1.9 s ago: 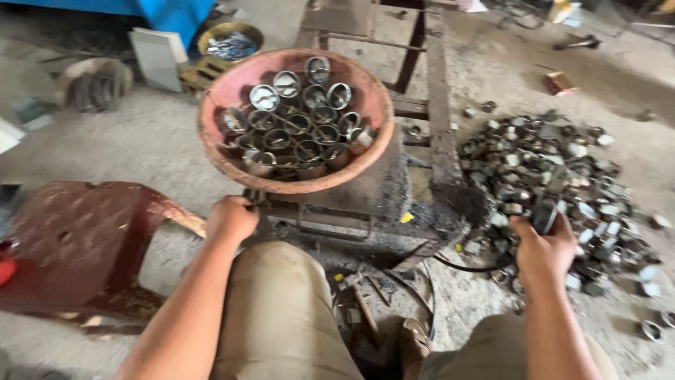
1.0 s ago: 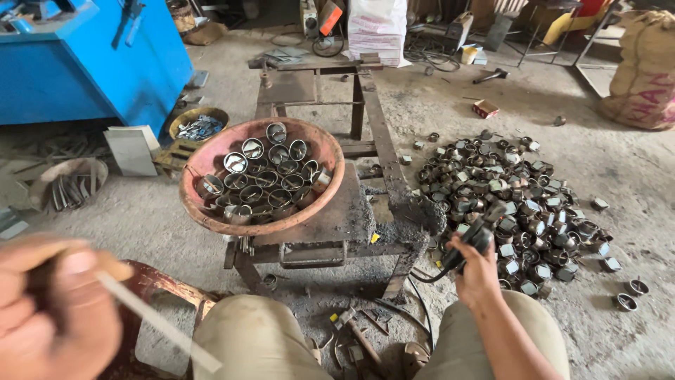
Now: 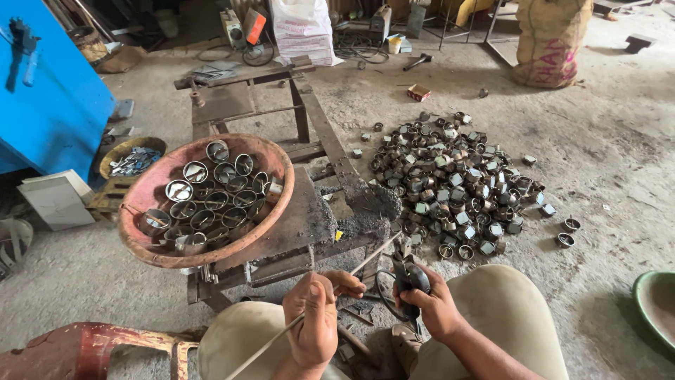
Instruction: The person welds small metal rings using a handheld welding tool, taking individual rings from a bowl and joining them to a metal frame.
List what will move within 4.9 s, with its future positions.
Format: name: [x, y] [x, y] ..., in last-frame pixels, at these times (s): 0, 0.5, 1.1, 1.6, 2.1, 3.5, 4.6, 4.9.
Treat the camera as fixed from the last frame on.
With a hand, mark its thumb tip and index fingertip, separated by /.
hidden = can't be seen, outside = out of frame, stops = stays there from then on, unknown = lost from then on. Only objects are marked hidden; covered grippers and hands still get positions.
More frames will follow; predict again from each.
black electrode holder with cable: [409, 277] [411, 279] [421, 274] [396, 302] [417, 288] [426, 258] [424, 246] [424, 245]
thin welding rod: [314, 306] [321, 317] [320, 258] [322, 237] [356, 222] [373, 158] [348, 150] [348, 151]
metal ring with cross pin: [190, 245] [190, 245] [190, 245] [190, 245] [190, 245] [328, 268] [358, 269] [358, 266]
left hand: [312, 285]/[331, 298] [329, 284]/[340, 314] [307, 288]/[296, 275] [257, 243]/[250, 237] [253, 232]/[239, 225] [317, 258]/[319, 251] [344, 260]/[345, 255] [341, 256]/[344, 255]
right hand: [405, 295]/[398, 280] [408, 295]/[400, 281] [417, 277]/[414, 257] [400, 308]/[385, 283] [417, 280]/[401, 262] [442, 261]/[413, 248] [440, 254]/[412, 240] [439, 252]/[413, 238]

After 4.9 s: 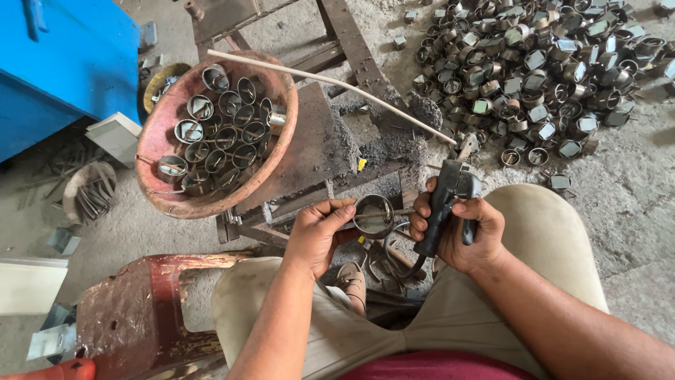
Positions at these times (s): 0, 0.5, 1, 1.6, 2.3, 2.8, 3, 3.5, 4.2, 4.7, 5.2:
black electrode holder with cable: [445, 197] [446, 198] [447, 199] [448, 200] [449, 200] [448, 201] [449, 204] [498, 201] [529, 169] [516, 173] [528, 168]
thin welding rod: [337, 82] [325, 91] [320, 102] [329, 83] [337, 80] [338, 88] [332, 102] [463, 62] [459, 158] [453, 162] [461, 158]
metal ring with cross pin: [372, 215] [371, 216] [370, 216] [371, 215] [373, 215] [388, 214] [390, 214] [353, 154] [331, 152] [326, 154] [326, 154]
left hand: [350, 209]/[355, 205] [349, 212]/[351, 204] [343, 210]/[348, 204] [345, 210]/[348, 203] [347, 210]/[350, 203] [369, 216]/[369, 212] [373, 215]/[371, 211] [348, 171]/[340, 170] [324, 169]/[317, 168] [314, 171]/[311, 158] [312, 172]/[311, 159]
right hand: [463, 208]/[432, 187] [464, 211]/[434, 189] [456, 218]/[433, 191] [463, 214]/[434, 191] [464, 210]/[436, 191] [461, 213]/[436, 190] [459, 220]/[435, 193] [505, 191]/[497, 176] [500, 164]/[526, 160] [488, 171]/[507, 165] [496, 163]/[518, 161]

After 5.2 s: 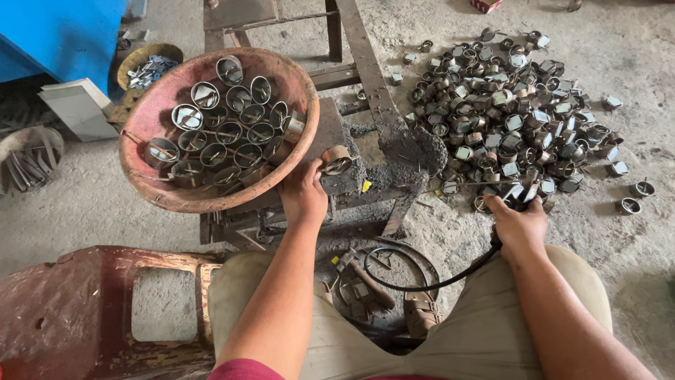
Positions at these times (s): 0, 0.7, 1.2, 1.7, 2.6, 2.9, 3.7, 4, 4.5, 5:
black electrode holder with cable: [514, 206] [506, 205] [507, 203] [507, 200] [518, 214] [512, 211] [530, 201] [531, 205] [512, 217] [508, 214]
thin welding rod: [456, 188] [451, 191] [449, 189] [451, 187] [428, 156] [425, 156] [445, 145] [446, 147] [429, 155] [425, 158]
left hand: [317, 175]/[319, 162] [316, 174]/[317, 161] [316, 173]/[317, 159] [315, 172]/[314, 159] [310, 173]/[309, 158] stops
right hand: [487, 197]/[505, 198] [484, 197]/[500, 203] [484, 195]/[495, 210] [480, 201]/[494, 205] [479, 243]/[531, 175] [473, 242]/[525, 176] [499, 214]/[520, 208] [525, 204]/[525, 200] [478, 241]/[512, 202] [476, 249]/[509, 193]

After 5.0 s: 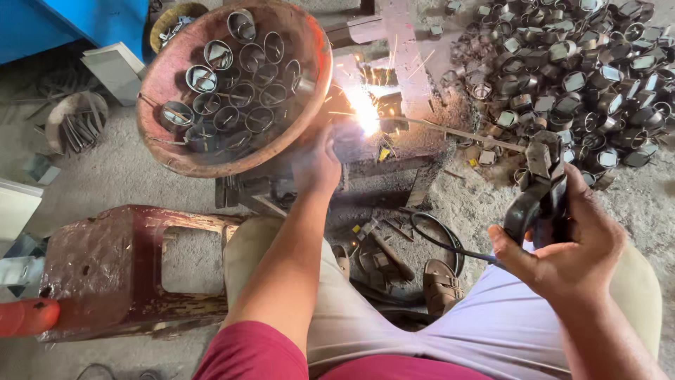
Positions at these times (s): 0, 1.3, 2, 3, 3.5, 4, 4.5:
black electrode holder with cable: [540, 195] [551, 190] [551, 187] [561, 193] [572, 192] [565, 194] [542, 200]
thin welding rod: [448, 130] [467, 123] [467, 120] [560, 81] [609, 102] [594, 101] [514, 92]
metal ring with cross pin: [348, 129] [351, 125] [349, 125] [355, 136] [476, 48] [535, 64] hidden
left hand: [331, 142]/[328, 127] [331, 143]/[328, 124] [329, 142]/[329, 127] [339, 144]/[334, 143] [435, 108]/[405, 57] [320, 158]/[316, 143] [215, 106]/[216, 106]
right hand: [497, 233]/[544, 171] [510, 210]/[542, 179] [511, 207]/[543, 184] [587, 176]/[577, 177] [602, 175]/[585, 178] [595, 180]/[585, 178] [563, 187]/[554, 186]

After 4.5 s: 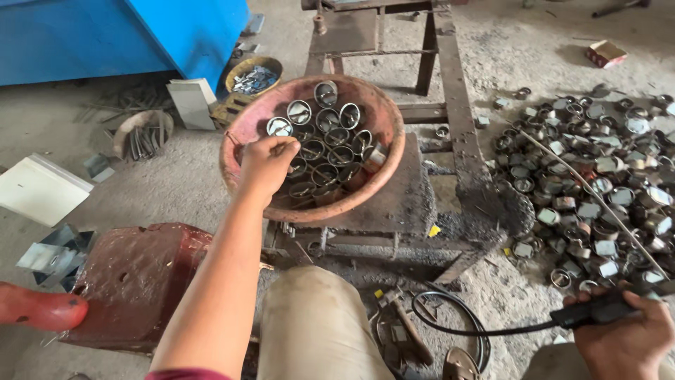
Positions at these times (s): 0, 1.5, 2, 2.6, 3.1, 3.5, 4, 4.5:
black electrode holder with cable: [606, 307] [587, 306] [586, 315] [591, 354] [597, 352] [604, 345] [606, 345] [615, 346]
thin welding rod: [585, 190] [557, 194] [536, 211] [522, 246] [504, 241] [513, 245] [520, 247] [528, 237]
metal ring with cross pin: [326, 93] [389, 127] [404, 201] [408, 197] stops
left hand: [299, 145]/[298, 144] [364, 143]/[362, 136] [390, 208]/[387, 197] [376, 203]/[381, 193] [378, 205]/[385, 192] [378, 199]/[379, 190] stops
right hand: [632, 299]/[621, 296] [614, 287]/[590, 279] [579, 298]/[585, 296] [548, 342]/[596, 338] [549, 348]/[596, 327] [555, 352]/[594, 338] [554, 347]/[595, 332] [563, 339]/[598, 322]

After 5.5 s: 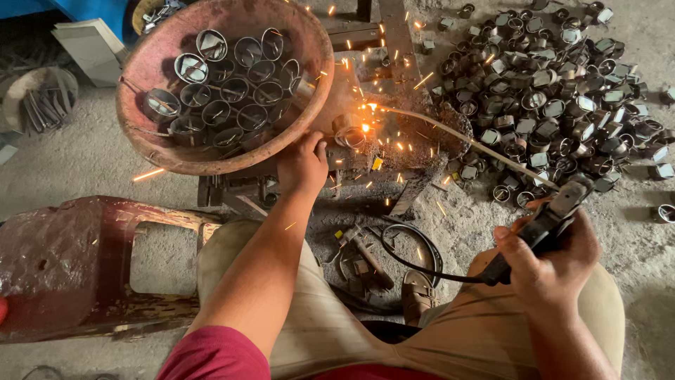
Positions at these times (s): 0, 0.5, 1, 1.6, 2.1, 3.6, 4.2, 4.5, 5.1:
black electrode holder with cable: [540, 229] [533, 230] [529, 231] [549, 231] [583, 221] [533, 227] [496, 219] [490, 207] [467, 203]
thin welding rod: [469, 141] [461, 153] [458, 156] [520, 112] [626, 117] [513, 129] [482, 116] [468, 103] [433, 134]
metal ring with cross pin: [349, 131] [354, 135] [352, 131] [364, 141] [484, 108] hidden hidden hidden hidden
left hand: [323, 142]/[319, 136] [318, 148]/[319, 140] [318, 142]/[323, 136] [326, 143]/[328, 138] [451, 142]/[444, 114] [284, 99]/[299, 81] [281, 88]/[291, 83] unknown
right hand: [502, 233]/[531, 214] [497, 236]/[523, 219] [488, 239]/[519, 216] [562, 210]/[560, 200] [632, 199]/[615, 206] [556, 207]/[540, 203] [517, 198]/[507, 200] [500, 185]/[500, 188] [465, 211]/[453, 186]

